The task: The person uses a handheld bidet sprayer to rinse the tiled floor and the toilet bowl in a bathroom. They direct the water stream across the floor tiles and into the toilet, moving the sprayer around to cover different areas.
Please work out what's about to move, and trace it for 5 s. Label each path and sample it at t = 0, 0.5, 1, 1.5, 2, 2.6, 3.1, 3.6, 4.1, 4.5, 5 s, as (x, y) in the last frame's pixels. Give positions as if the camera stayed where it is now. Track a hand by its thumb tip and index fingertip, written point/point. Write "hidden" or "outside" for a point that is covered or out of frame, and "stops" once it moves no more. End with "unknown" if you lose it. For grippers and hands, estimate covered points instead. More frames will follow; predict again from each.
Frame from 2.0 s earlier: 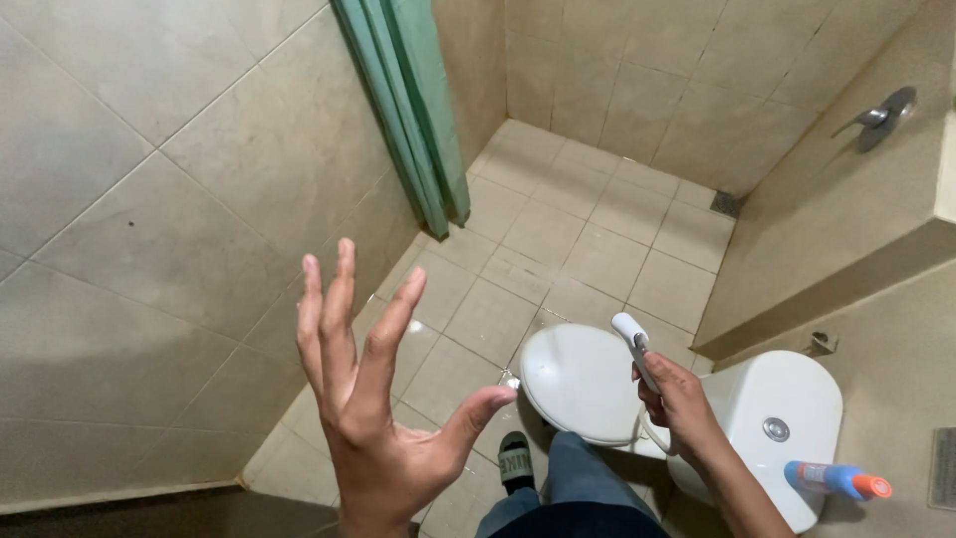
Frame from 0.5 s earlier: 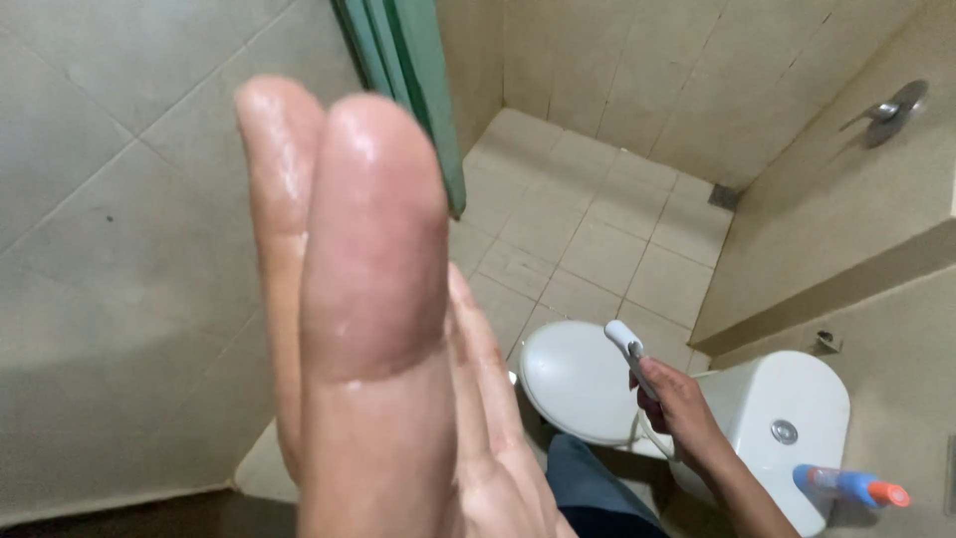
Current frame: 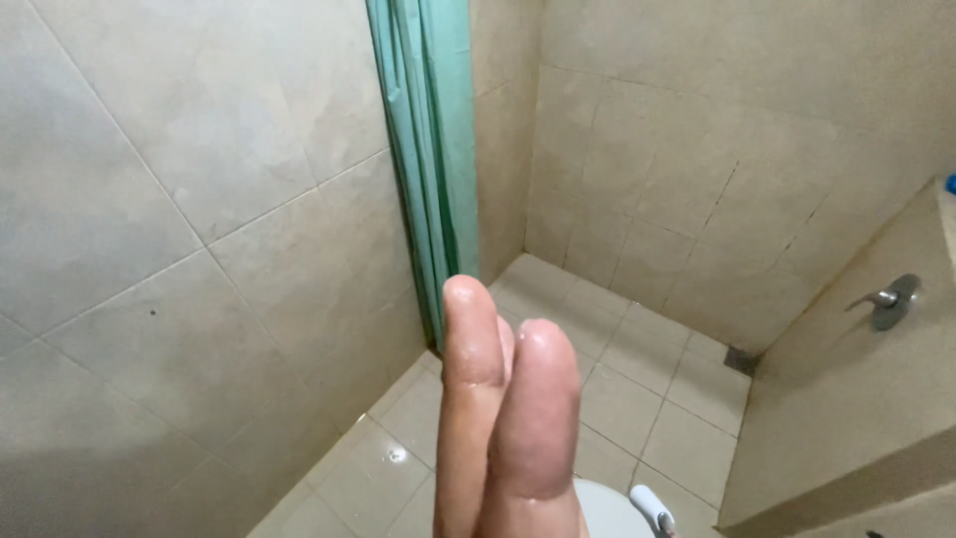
white handheld bidet sprayer: (659, 517) (645, 454) (649, 486) (654, 506) (650, 508) (642, 511) (636, 505) (628, 512) (633, 513) (643, 514) (643, 520)
left hand: (576, 459)/(541, 336) outside/(530, 404) outside/(374, 405) (430, 510)/(405, 478) (431, 526)/(410, 489) (427, 518)/(405, 483) outside/(397, 514) outside/(372, 519) outside/(385, 509) outside/(381, 507) (409, 535)/(386, 499)
right hand: (657, 446)/(640, 471) (660, 460)/(645, 489) (665, 493)/(648, 525) (675, 514)/outside (671, 521)/outside (664, 519)/outside (659, 518)/outside (647, 521)/outside (651, 527)/outside (664, 524)/outside (664, 535)/outside

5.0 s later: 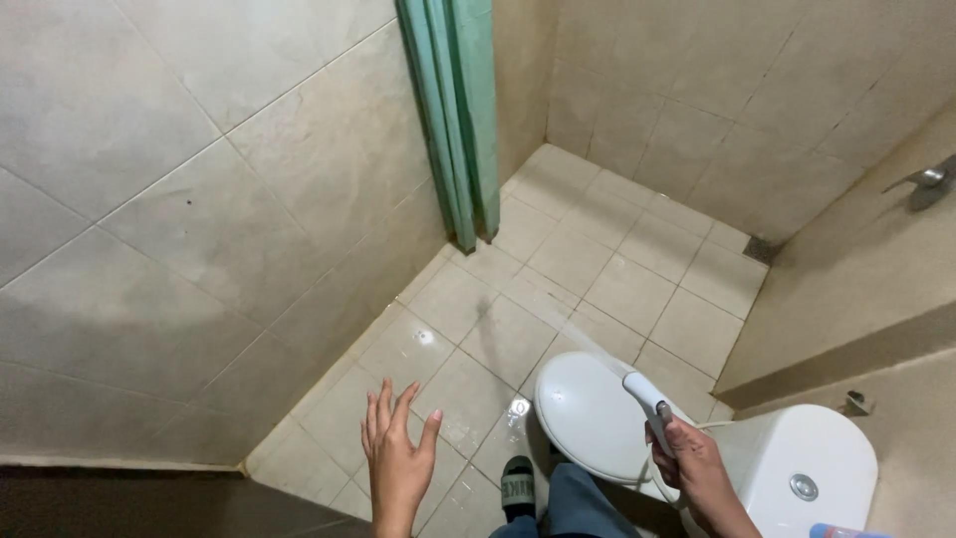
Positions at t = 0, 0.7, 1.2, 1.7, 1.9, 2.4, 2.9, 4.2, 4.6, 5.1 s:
white handheld bidet sprayer: (654, 408) (645, 406) (647, 400) (649, 406) (646, 411) (646, 406) (620, 402) (667, 388) (691, 392) (721, 398)
left hand: (438, 414)/(416, 385) (440, 414)/(417, 385) (444, 415)/(421, 385) (445, 419)/(422, 390) (446, 418)/(423, 389) (444, 423)/(421, 392) (428, 439)/(405, 411) (487, 444)/(461, 416) (485, 439)/(460, 408) (508, 418)/(485, 385)
right hand: (674, 420)/(650, 443) (664, 418)/(642, 441) (664, 414)/(644, 438) (667, 418)/(645, 442) (663, 420)/(643, 446) (665, 419)/(643, 441) (639, 414)/(623, 439) (691, 392)/(668, 423) (714, 399)/(678, 420) (736, 413)/(706, 428)

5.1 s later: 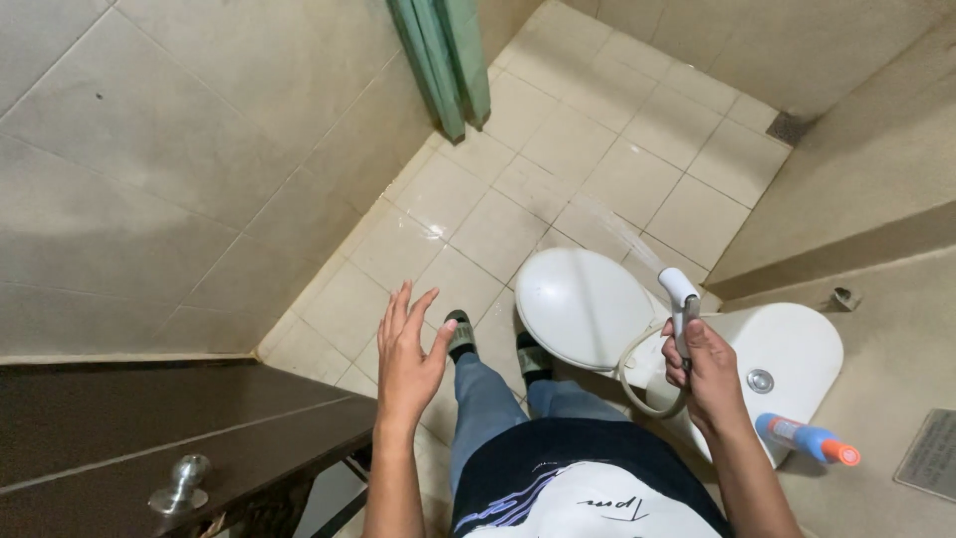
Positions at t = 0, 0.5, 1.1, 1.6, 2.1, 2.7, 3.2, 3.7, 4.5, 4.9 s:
white handheld bidet sprayer: (684, 305) (695, 306) (675, 309) (673, 309) (676, 309) (682, 309) (704, 307) (714, 317) (713, 318) (719, 304)
left hand: (455, 323)/(434, 290) (472, 327)/(455, 291) (489, 316)/(475, 280) (487, 313)/(472, 277) (489, 312)/(473, 278) (494, 312)/(479, 278) (493, 325)/(481, 289) (505, 321)/(493, 285) stops
right hand: (696, 320)/(665, 333) (708, 320)/(674, 331) (685, 327)/(654, 335) (682, 327)/(651, 336) (686, 324)/(653, 336) (693, 326)/(658, 337) (714, 328)/(675, 327) (734, 342)/(686, 339) (720, 350)/(685, 335) (727, 337)/(689, 329)

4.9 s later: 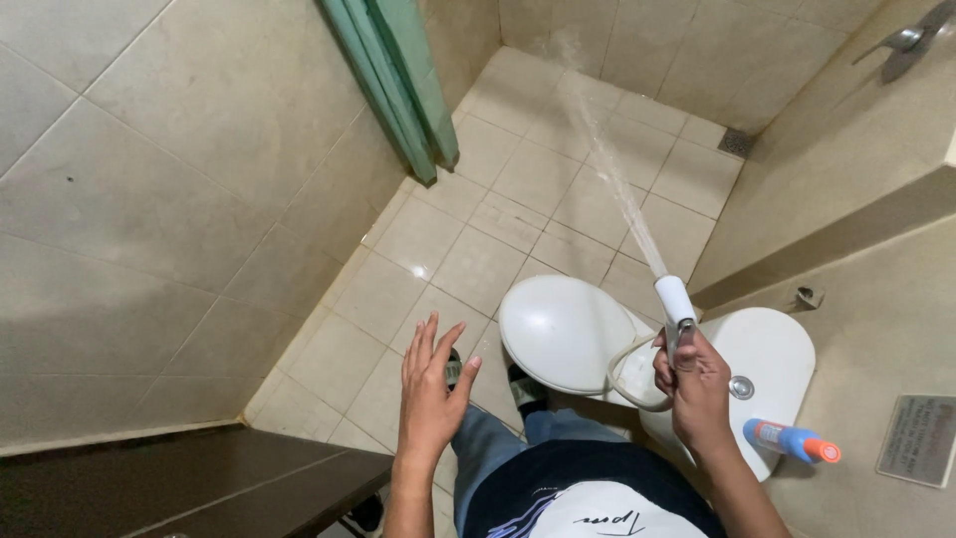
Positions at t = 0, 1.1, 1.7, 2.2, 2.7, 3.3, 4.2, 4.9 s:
white handheld bidet sprayer: (680, 318) (676, 337) (686, 340) (687, 319) (691, 320) (691, 328) (696, 324) (725, 314)
right hand: (690, 350)/(657, 346) (678, 364)/(653, 340) (687, 365)/(662, 333) (697, 350)/(663, 334) (704, 351)/(666, 336) (707, 360)/(667, 342) (713, 351)/(671, 341) (735, 345)/(695, 329)

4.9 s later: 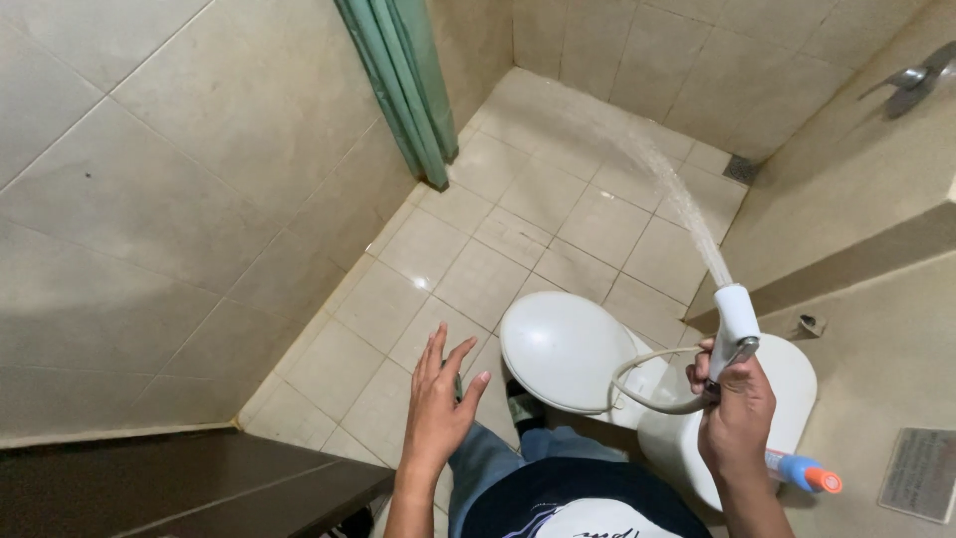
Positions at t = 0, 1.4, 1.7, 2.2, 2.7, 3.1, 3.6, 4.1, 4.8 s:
white handheld bidet sprayer: (735, 332) (753, 330) (741, 339) (725, 332) (767, 329) (773, 347) (729, 343) (754, 367) (751, 361)
left hand: (486, 377)/(471, 341) (483, 375)/(471, 341) (483, 376)/(469, 341) (483, 374)/(470, 340) (485, 374)/(473, 339) (496, 368)/(484, 332) (535, 350)/(523, 310) (547, 342)/(541, 301) (538, 362)/(528, 322)
right hand: (745, 363)/(704, 346) (747, 361)/(721, 349) (731, 369)/(706, 349) (721, 365)/(695, 355) (762, 351)/(731, 347) (768, 369)/(739, 362) (723, 367)/(697, 361) (777, 384)/(723, 380) (761, 380)/(718, 378)

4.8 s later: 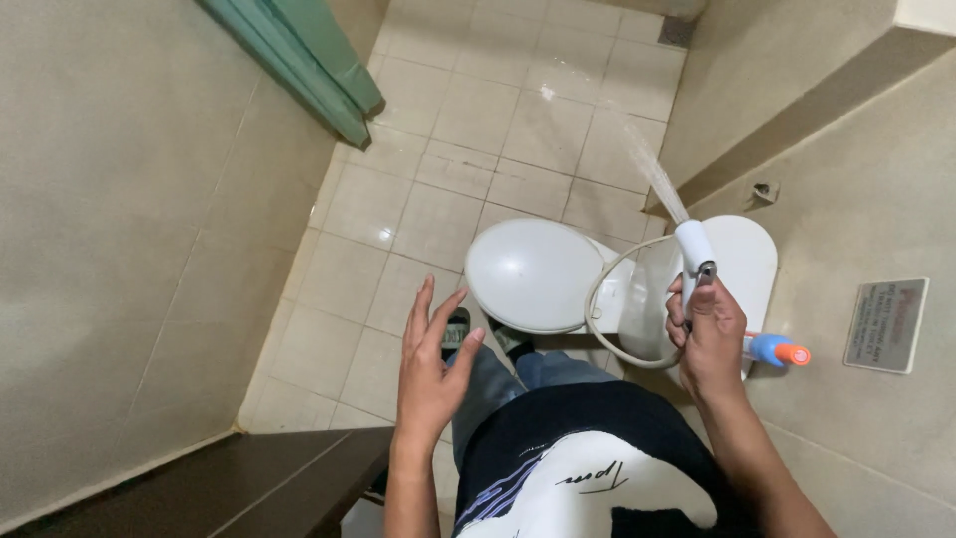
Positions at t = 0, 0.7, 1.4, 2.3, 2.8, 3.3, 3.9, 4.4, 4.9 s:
white handheld bidet sprayer: (698, 265) (699, 253) (662, 269) (654, 265) (660, 266) (660, 269) (663, 267) (663, 262) (633, 253)
left hand: (480, 332)/(461, 293) (461, 351)/(439, 313) (448, 361)/(421, 324) (446, 360)/(420, 323) (442, 356)/(415, 317) (431, 351)/(403, 314) (437, 354)/(410, 318) (433, 356)/(407, 319) (438, 282)/(409, 252)
right hand: (709, 285)/(671, 288) (726, 267)/(679, 271) (677, 291)/(642, 293) (668, 287)/(636, 294) (673, 289)/(641, 293) (679, 293)/(641, 297) (677, 289)/(643, 296) (675, 284)/(643, 293) (627, 284)/(617, 278)

